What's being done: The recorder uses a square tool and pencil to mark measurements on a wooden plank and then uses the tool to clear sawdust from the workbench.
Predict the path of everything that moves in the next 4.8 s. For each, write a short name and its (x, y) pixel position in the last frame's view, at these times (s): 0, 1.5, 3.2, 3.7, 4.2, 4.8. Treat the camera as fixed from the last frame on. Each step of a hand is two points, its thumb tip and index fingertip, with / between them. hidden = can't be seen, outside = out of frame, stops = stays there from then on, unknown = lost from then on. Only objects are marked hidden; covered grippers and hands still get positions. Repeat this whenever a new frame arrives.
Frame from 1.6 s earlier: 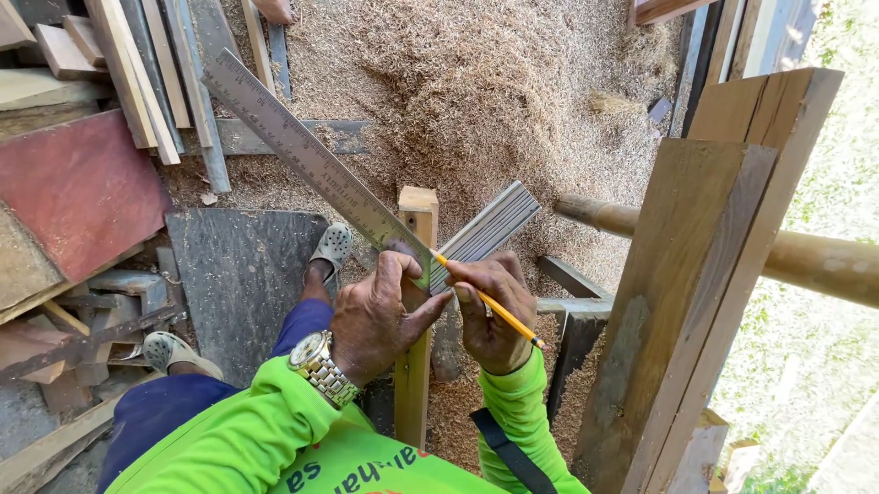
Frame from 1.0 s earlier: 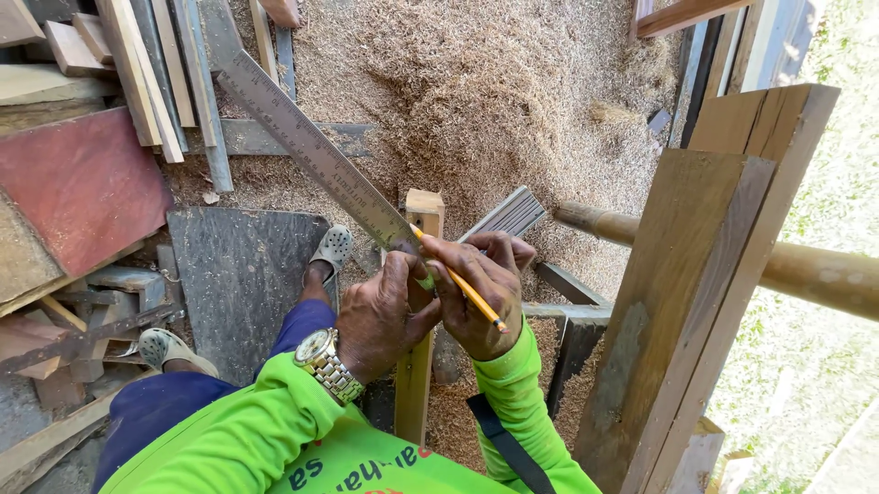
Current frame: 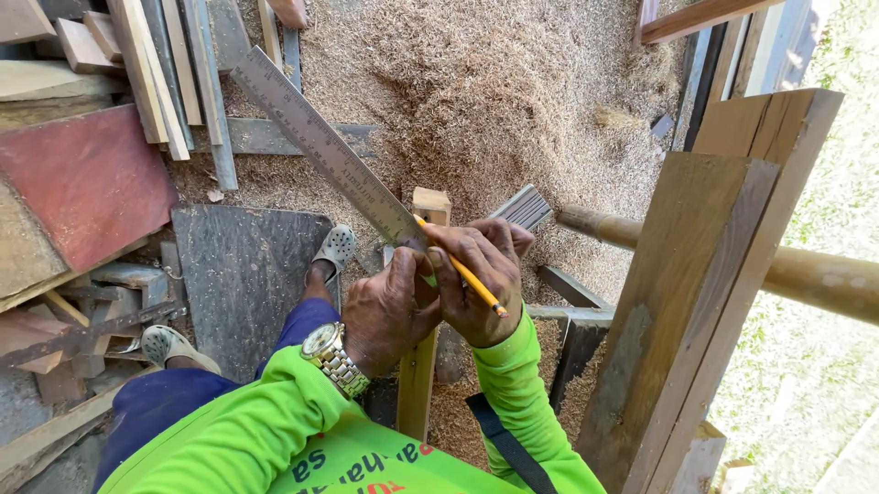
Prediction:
metal try square: (365, 192) (472, 430) outside outside outside outside
yellow pencil: (461, 269) outside hidden hidden hidden outside
left hand: (450, 294)/(421, 267) (342, 429)/(375, 381) outside outside outside outside
right hand: (431, 250)/(430, 225) (654, 481)/(615, 416) unknown

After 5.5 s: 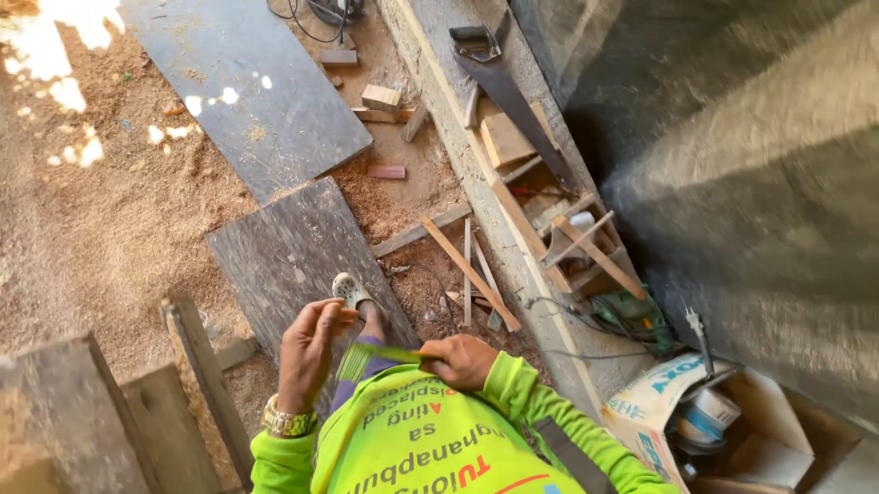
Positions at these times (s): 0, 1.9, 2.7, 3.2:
metal try square: (380, 353) (455, 47) (447, 27) (447, 27)
left hand: (340, 319)/(353, 318) (202, 203)/(199, 204) (199, 262)/(221, 278) (266, 425)/(270, 421)
right hand: (425, 371)/(422, 364) (456, 57)/(465, 60) (117, 69)/(140, 92) outside

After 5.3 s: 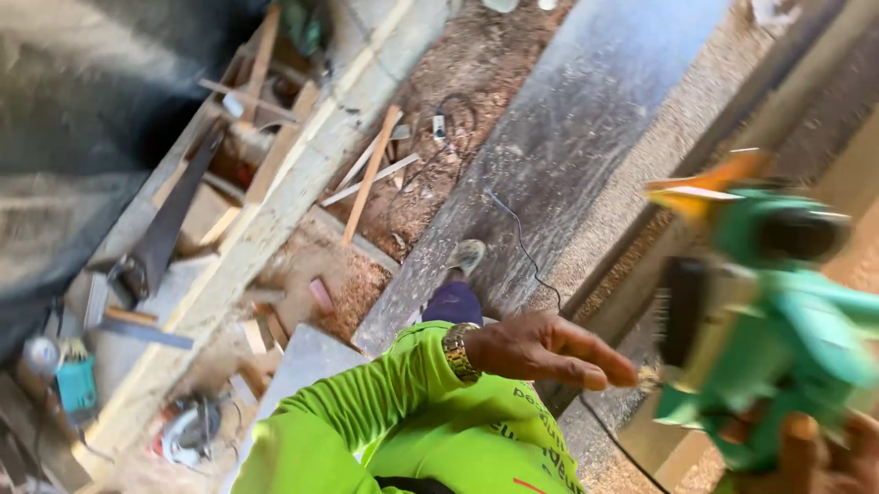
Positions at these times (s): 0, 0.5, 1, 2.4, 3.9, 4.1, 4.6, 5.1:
green electric planer: hidden (415, 275) (334, 265) (158, 242) (177, 244) (174, 243) hidden hidden
left hand: (592, 378)/(616, 377) (377, 296)/(398, 297) (279, 294)/(272, 277) (112, 250)/(112, 250) (156, 250)/(138, 256) (146, 250)/(120, 262) (268, 188)/(258, 179) (478, 311)/(479, 291)

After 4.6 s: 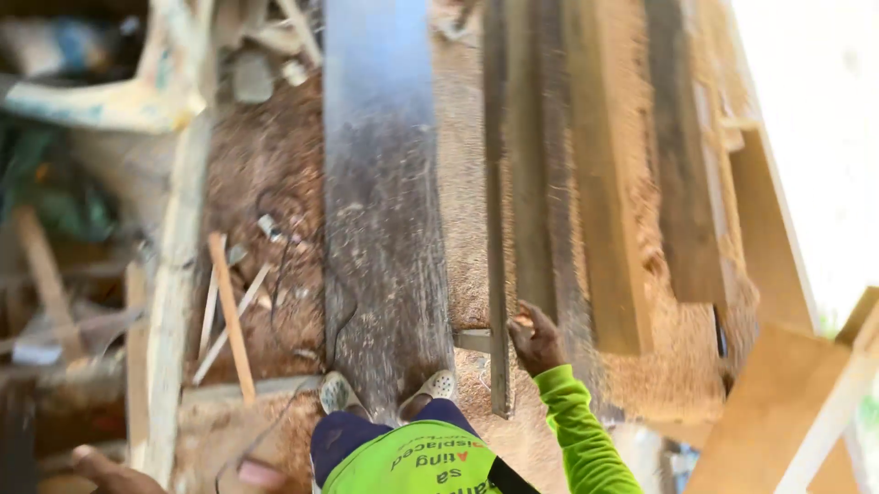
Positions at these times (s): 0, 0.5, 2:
long planed wooden plank: (604, 178) (604, 178) (623, 283)
left hand: (182, 403)/(155, 404) (473, 348)/(458, 333) (644, 270)/(608, 228)
right hand: (510, 325)/(520, 307) (645, 325)/(686, 313) (649, 487)/(664, 462)

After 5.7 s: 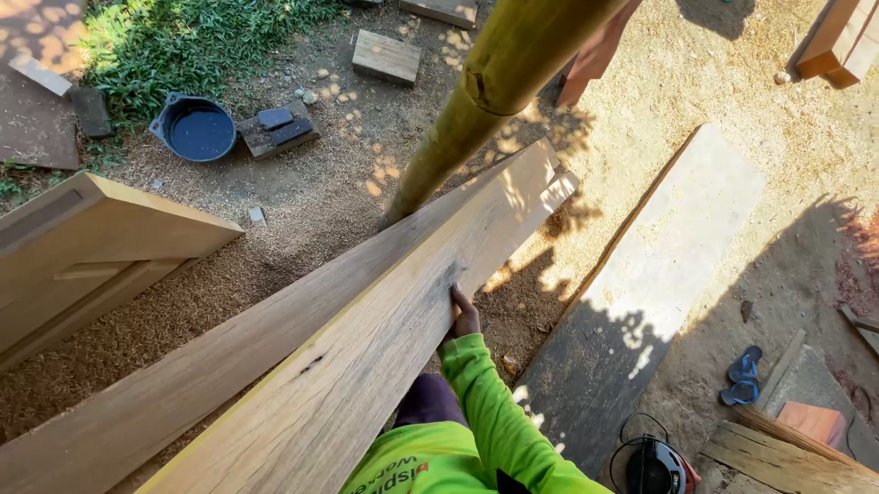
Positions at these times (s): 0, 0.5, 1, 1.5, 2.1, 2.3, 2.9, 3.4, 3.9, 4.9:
long planed wooden plank: (378, 343) (325, 334) (285, 334) (297, 321) (297, 311) (277, 323) (147, 420) (242, 359) (217, 464) outside
right hand: (456, 286)/(441, 280) (419, 278)/(405, 276) (394, 287)/(388, 294) (390, 304)/(400, 316) (378, 301)/(379, 306) (368, 300)/(368, 302) (401, 306)/(376, 286) (386, 273)/(407, 273) unknown

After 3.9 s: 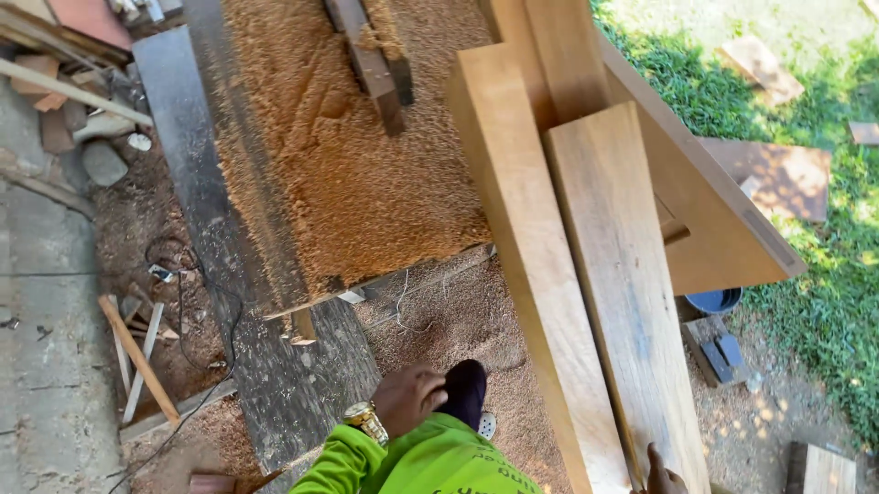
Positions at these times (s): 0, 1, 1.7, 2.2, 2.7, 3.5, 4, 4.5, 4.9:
metal try square: hidden hidden outside outside outside outside outside (100, 152) (92, 69)
long planed wooden plank: (575, 309) (447, 254) hidden hidden hidden hidden hidden hidden hidden
left hand: (442, 393)/(437, 377) (100, 380)/(105, 364) (110, 288)/(119, 285) (58, 413)/(75, 416) outside outside unknown

